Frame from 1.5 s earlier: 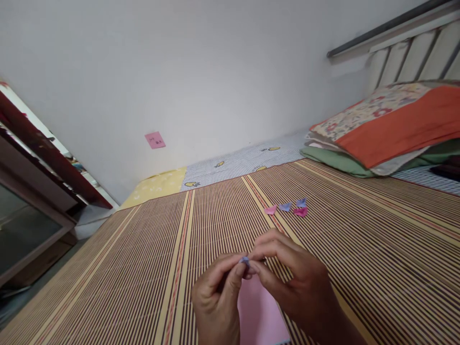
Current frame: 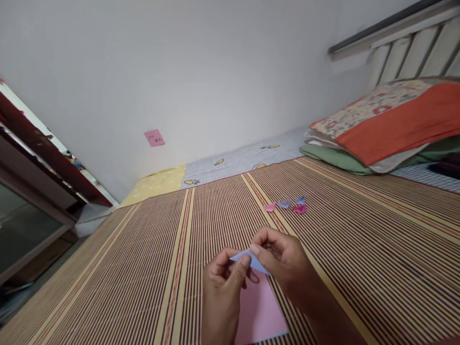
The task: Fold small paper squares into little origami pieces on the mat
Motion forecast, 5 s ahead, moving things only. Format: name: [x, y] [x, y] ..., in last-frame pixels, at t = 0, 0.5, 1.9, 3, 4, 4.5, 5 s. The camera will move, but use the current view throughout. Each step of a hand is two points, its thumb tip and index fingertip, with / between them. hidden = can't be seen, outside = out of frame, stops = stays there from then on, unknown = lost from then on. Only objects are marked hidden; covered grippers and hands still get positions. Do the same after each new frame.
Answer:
light blue folded origami paper: [251, 261] [230, 253] [239, 253] [251, 262] [248, 256] [242, 252] [242, 262]
left hand: [249, 253]/[252, 264] [231, 248]/[232, 260] [236, 252]/[241, 261] [235, 249]/[241, 270] [243, 253]/[233, 253] [240, 249]/[245, 254] [232, 253]/[236, 253]
right hand: [250, 244]/[257, 257] [244, 262]/[247, 264] [248, 252]/[254, 271] [249, 243]/[257, 261] [248, 235]/[253, 255] [250, 241]/[251, 255] [239, 269]/[239, 264]

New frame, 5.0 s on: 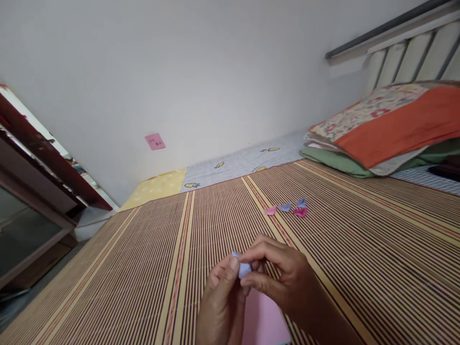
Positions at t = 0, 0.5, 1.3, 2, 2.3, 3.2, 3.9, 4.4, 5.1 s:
light blue folded origami paper: [243, 267] [244, 267] [252, 270] [238, 258] [238, 255] [246, 263] [248, 268] [236, 262] [230, 258]
left hand: [233, 259]/[238, 258] [235, 258]/[231, 245] [243, 260]/[255, 259] [237, 255]/[238, 262] [242, 253]/[243, 265] [239, 253]/[244, 266] [244, 256]/[248, 264] [229, 252]/[232, 264] [221, 252]/[223, 260]
right hand: [240, 275]/[240, 270] [242, 277]/[247, 274] [252, 256]/[259, 268] [253, 247]/[255, 263] [249, 254]/[253, 270] [249, 251]/[248, 259] [249, 256]/[246, 265] [242, 263]/[249, 272] [238, 265]/[243, 275]

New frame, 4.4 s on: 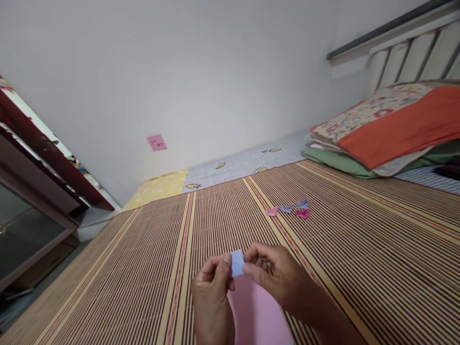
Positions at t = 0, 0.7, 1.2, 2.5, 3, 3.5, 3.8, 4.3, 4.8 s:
light blue folded origami paper: [236, 263] [230, 259] [234, 260] [234, 261] [239, 261] [240, 261] [243, 263] [246, 266] [252, 278]
left hand: [229, 253]/[233, 265] [221, 253]/[223, 261] [228, 257]/[229, 262] [234, 259]/[235, 264] [230, 252]/[239, 266] [231, 252]/[240, 269] [237, 254]/[242, 261] [245, 258]/[247, 262] [251, 265]/[252, 282]
right hand: [243, 264]/[250, 274] [238, 266]/[244, 276] [245, 259]/[250, 274] [238, 254]/[242, 269] [243, 249]/[244, 259] [245, 250]/[247, 261] [245, 254]/[248, 263] [246, 254]/[249, 267] [248, 261]/[254, 273]

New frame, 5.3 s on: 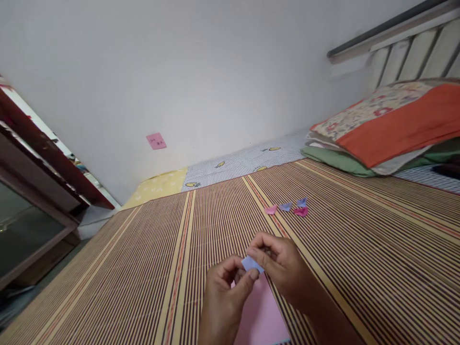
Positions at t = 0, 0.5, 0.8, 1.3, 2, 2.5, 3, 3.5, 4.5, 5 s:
light blue folded origami paper: [252, 265] [255, 261] [257, 272] [244, 257] [242, 263] [249, 251] [247, 253] [243, 254] [236, 251] [233, 248]
left hand: [257, 269]/[253, 280] [258, 264]/[258, 281] [250, 260]/[261, 282] [241, 254]/[246, 272] [243, 257]/[242, 271] [238, 257]/[234, 242] [240, 262]/[240, 255] [239, 263]/[236, 257] [233, 262]/[232, 260] [231, 258]/[231, 258]
right hand: [248, 247]/[254, 262] [248, 243]/[256, 257] [246, 249]/[255, 265] [253, 238]/[252, 253] [247, 256]/[257, 271] [253, 240]/[259, 256] [250, 243]/[257, 260] [253, 244]/[250, 239] [243, 259]/[241, 260] [242, 252]/[238, 255]

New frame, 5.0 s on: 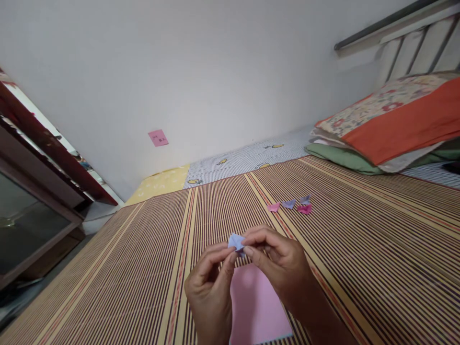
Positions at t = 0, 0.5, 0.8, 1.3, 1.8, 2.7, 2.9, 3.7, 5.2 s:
light blue folded origami paper: [237, 243] [237, 243] [240, 244] [239, 247] [241, 248] [243, 252] [239, 249] [237, 246] [240, 253]
left hand: [235, 254]/[235, 254] [234, 255]/[228, 247] [236, 258]/[236, 255] [232, 256]/[225, 242] [235, 256]/[232, 242] [236, 257]/[240, 249] [237, 259]/[236, 254] [236, 253]/[236, 253] [239, 252]/[230, 251]
right hand: [246, 248]/[243, 251] [249, 245]/[242, 235] [249, 248]/[241, 235] [248, 249]/[241, 242] [249, 248]/[242, 243] [245, 253]/[242, 251] [246, 254]/[242, 256] [245, 249]/[243, 256] [243, 250]/[248, 253]

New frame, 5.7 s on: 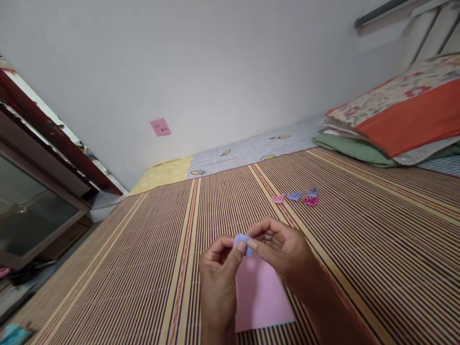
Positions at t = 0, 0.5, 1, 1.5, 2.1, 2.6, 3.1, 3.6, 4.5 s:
light blue folded origami paper: [244, 243] [242, 246] [248, 245] [249, 242] [246, 242] [249, 244] [257, 255] [259, 248] [246, 234]
left hand: [245, 241]/[244, 246] [243, 242]/[242, 249] [243, 240]/[247, 250] [241, 239]/[246, 250] [246, 242]/[247, 248] [247, 244]/[251, 251] [261, 246]/[270, 258] [255, 242]/[252, 240] [242, 243]/[237, 234]
right hand: [249, 239]/[250, 236] [247, 243]/[253, 257] [250, 240]/[256, 255] [253, 236]/[259, 252] [250, 240]/[255, 255] [252, 238]/[259, 254] [260, 245]/[260, 251] [259, 236]/[261, 243] [257, 238]/[255, 242]

